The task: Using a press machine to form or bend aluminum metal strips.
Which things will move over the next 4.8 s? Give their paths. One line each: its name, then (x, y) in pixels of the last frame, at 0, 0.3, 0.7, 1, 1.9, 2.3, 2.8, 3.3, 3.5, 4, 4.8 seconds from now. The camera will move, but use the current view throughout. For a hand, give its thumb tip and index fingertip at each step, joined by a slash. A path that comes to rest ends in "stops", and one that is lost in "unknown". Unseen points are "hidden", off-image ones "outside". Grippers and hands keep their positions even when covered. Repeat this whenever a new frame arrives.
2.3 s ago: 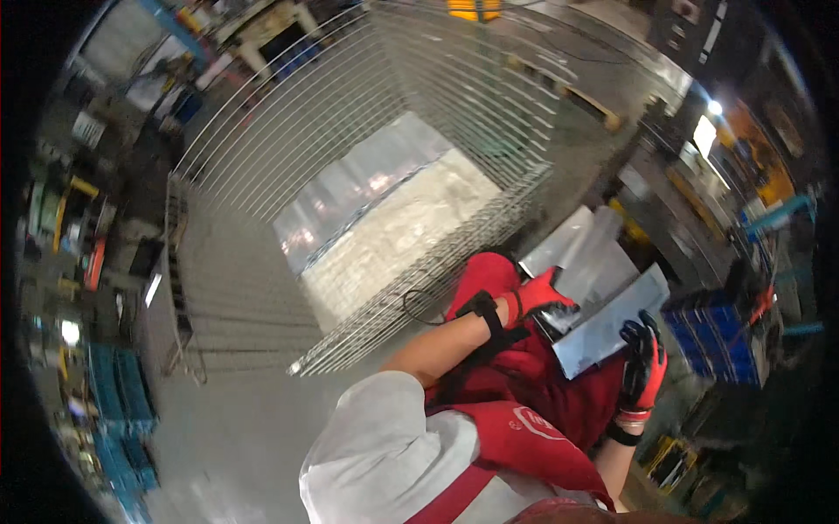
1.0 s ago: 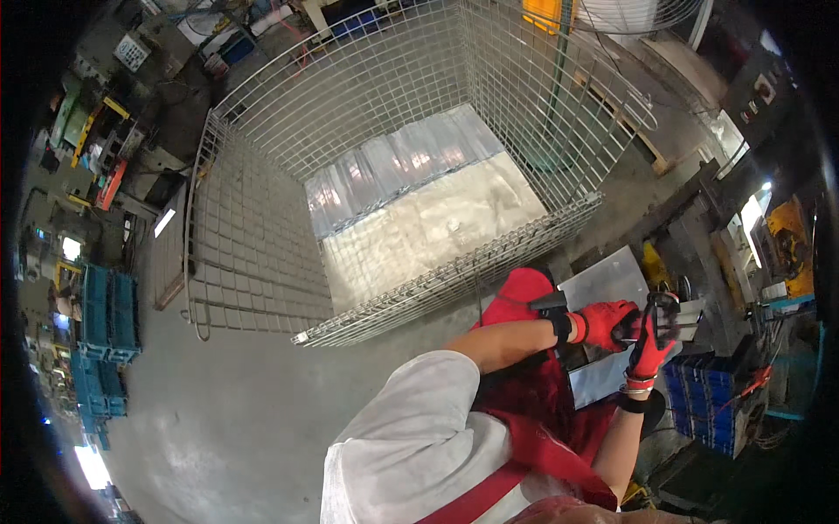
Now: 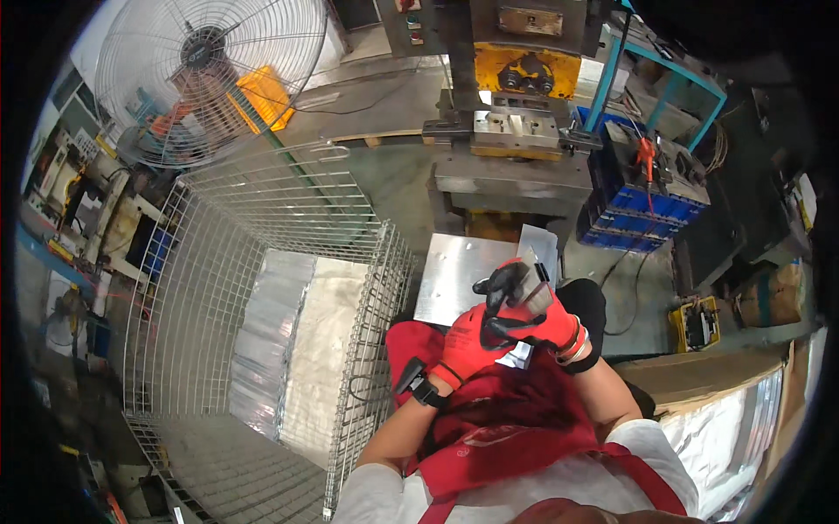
ribbed aluminum strip: (520, 296) (539, 296) (497, 277) (481, 268) (489, 261) (489, 260) (519, 277) (509, 283) (439, 294) (386, 313) (404, 307)
left hand: (512, 343)/(499, 309) (514, 344)/(492, 312) (505, 322)/(499, 284) (500, 311)/(489, 276) (502, 310)/(488, 272) (500, 310)/(487, 271) (508, 335)/(481, 310) (510, 339)/(484, 313) (464, 299)/(472, 297) (366, 274)/(411, 273) (403, 276)/(440, 279)
right hand: (497, 332)/(497, 285) (515, 322)/(508, 279) (469, 305)/(472, 252) (469, 292)/(474, 223) (487, 291)/(473, 225) (485, 287)/(474, 235) (568, 262)/(534, 213) (557, 243)/(531, 210) (553, 229)/(523, 200) (508, 300)/(485, 280) (528, 291)/(506, 278)

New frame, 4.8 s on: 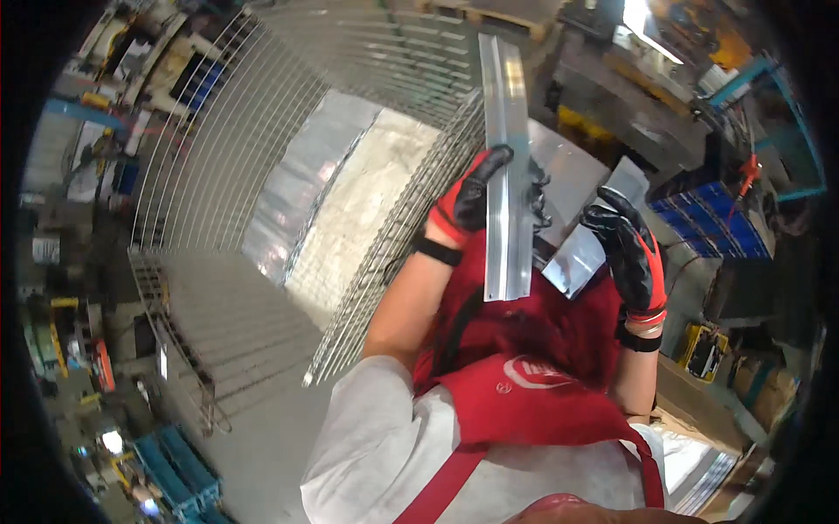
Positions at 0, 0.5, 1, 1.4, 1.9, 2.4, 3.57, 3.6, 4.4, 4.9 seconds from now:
ribbed aluminum strip: (507, 177) (539, 172) (541, 178) (540, 175) (540, 175) (540, 175) (540, 175) (540, 175) (532, 171) (544, 169)
flat aluminum strip: (593, 233) (593, 233) (593, 233) (607, 225) (609, 212) (642, 154) (637, 162) (637, 171) (610, 216) (613, 227)
left hand: (501, 145)/(537, 166) (549, 192)/(515, 169) (546, 191)/(515, 164) (577, 266)/(560, 238) (576, 246)/(570, 246) (607, 214)/(611, 220) (599, 204)/(599, 204) (591, 211)/(590, 207) (520, 228)/(510, 212) (506, 258)/(516, 219)
right hand: (627, 225)/(607, 199) (658, 248)/(647, 227) (653, 251)/(643, 231) (637, 249)/(628, 232) (639, 240)/(643, 226) (645, 159)/(637, 153) (632, 198)/(629, 179) (630, 213)/(630, 191) (596, 250)/(627, 230) (603, 247)/(639, 234)

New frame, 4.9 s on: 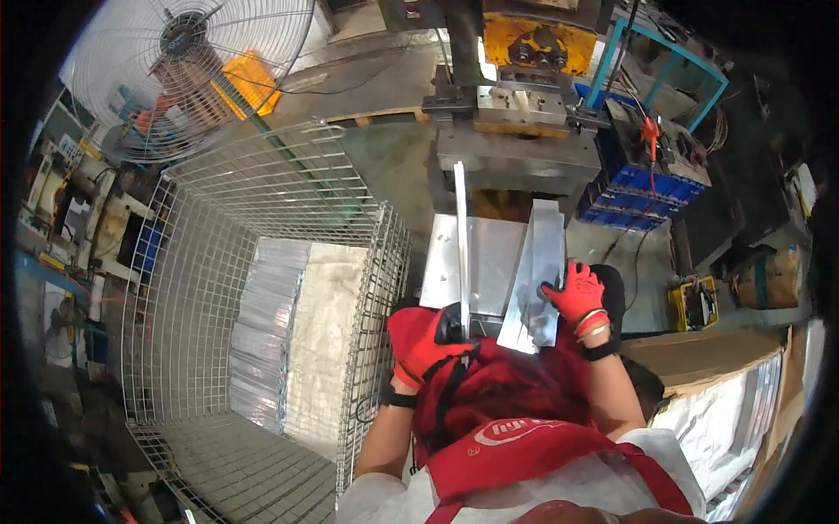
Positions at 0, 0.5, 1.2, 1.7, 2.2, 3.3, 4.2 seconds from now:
ribbed aluminum strip: (463, 255) (504, 258) (502, 262) (515, 252) (559, 291) (456, 269) (455, 262)
flat aluminum strip: (547, 270) (539, 302) (539, 302) (539, 302) (539, 302) (541, 276) (537, 212)
left hand: (463, 345)/(457, 308) (487, 314)/(475, 263) (492, 308)/(488, 257) (494, 307)/(483, 260) (504, 368)/(480, 321) (486, 291)/(452, 273) (537, 295)/(541, 288)
right hand: (546, 291)/(573, 261) (519, 298)/(506, 211) (502, 293)/(494, 222) (525, 284)/(512, 216) (610, 299)/(562, 255) (533, 297)/(565, 266) (554, 224)/(558, 221)

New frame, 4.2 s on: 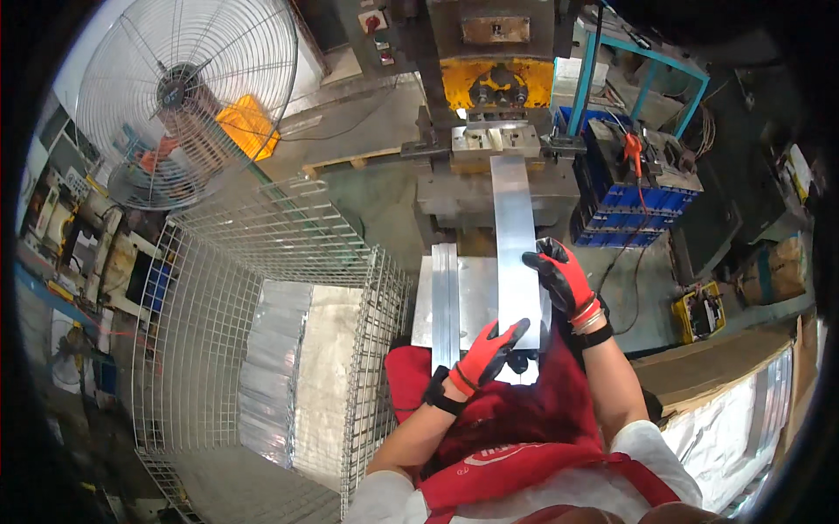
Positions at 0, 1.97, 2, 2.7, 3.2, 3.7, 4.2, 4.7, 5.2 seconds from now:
flat aluminum strip: (516, 249) (507, 216) (507, 216) (506, 213) (504, 211) (504, 210) (519, 265) (517, 256) (505, 228)
left hand: (519, 330)/(525, 322) (510, 261)/(520, 275) (511, 260)/(520, 275) (520, 280)/(517, 259) (519, 277)/(516, 257) (508, 257)/(518, 261) (481, 341)/(474, 332) (462, 331)/(446, 296) (499, 288)/(512, 284)
right hand: (532, 260)/(536, 257) (519, 253)/(512, 242) (519, 254)/(512, 243) (519, 242)/(510, 236) (522, 245)/(509, 237) (519, 241)/(507, 236) (527, 290)/(536, 240) (529, 267)/(525, 259) (518, 211)/(517, 215)

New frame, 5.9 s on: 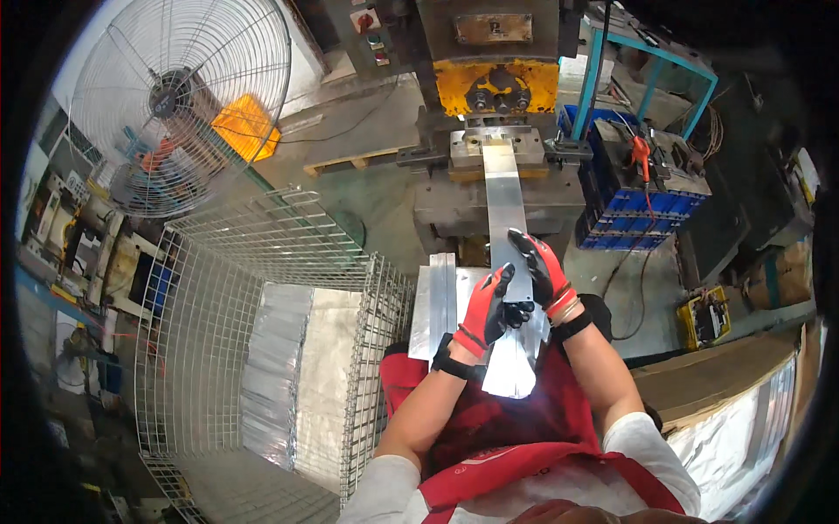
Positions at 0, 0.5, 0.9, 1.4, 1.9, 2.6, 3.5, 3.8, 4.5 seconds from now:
flat aluminum strip: (506, 220) (505, 221) (506, 221) (506, 222) (505, 220) (507, 221) (491, 299) (428, 315) (439, 315)
flat aluminum strip: hidden hidden hidden hidden hidden hidden (456, 358) (456, 358) (512, 332)
left hand: (507, 267)/(517, 277) (506, 268)/(518, 278) (505, 267)/(517, 277) (504, 266)/(518, 275) (505, 268)/(518, 273) (506, 264)/(520, 267) (509, 381)/(461, 338) (460, 360)/(412, 335) (461, 366)/(418, 333)
right hand: (519, 253)/(512, 242) (522, 242)/(511, 236) (523, 238)/(512, 233) (522, 238)/(510, 234) (521, 238)/(510, 234) (522, 233)/(511, 234) (501, 323)/(497, 321) (521, 316)/(508, 306) (519, 331)/(551, 288)

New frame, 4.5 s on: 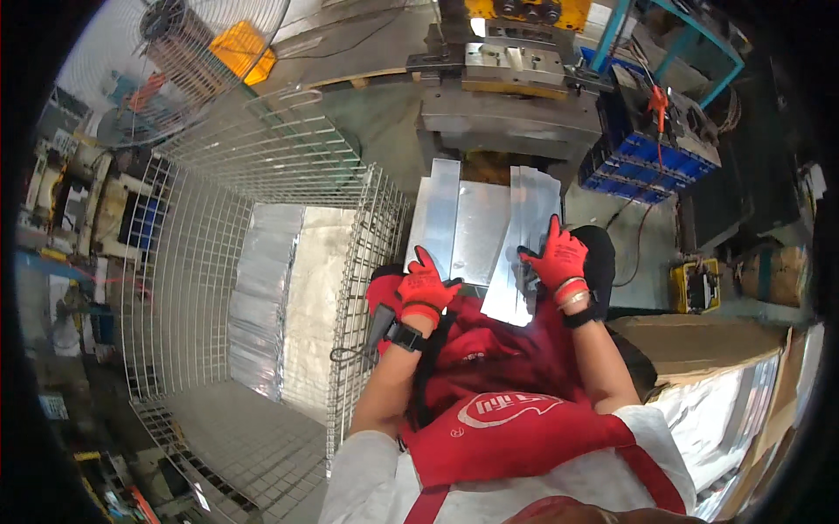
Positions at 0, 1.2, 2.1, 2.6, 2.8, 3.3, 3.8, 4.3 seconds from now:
flat aluminum strip: (530, 242) (545, 209) (554, 135) (544, 127) (541, 124) (542, 117) (540, 113) (537, 113)
left hand: (459, 288)/(415, 248) (533, 309)/(521, 260) (518, 198)/(528, 206) (523, 195)/(529, 202) (523, 191)/(533, 200) (521, 185)/(534, 190) stops
right hand: (522, 256)/(558, 216) (529, 231)/(551, 204) (541, 158)/(529, 154) (537, 144)/(523, 141) (535, 168)/(523, 156) (540, 157)/(526, 150) stops

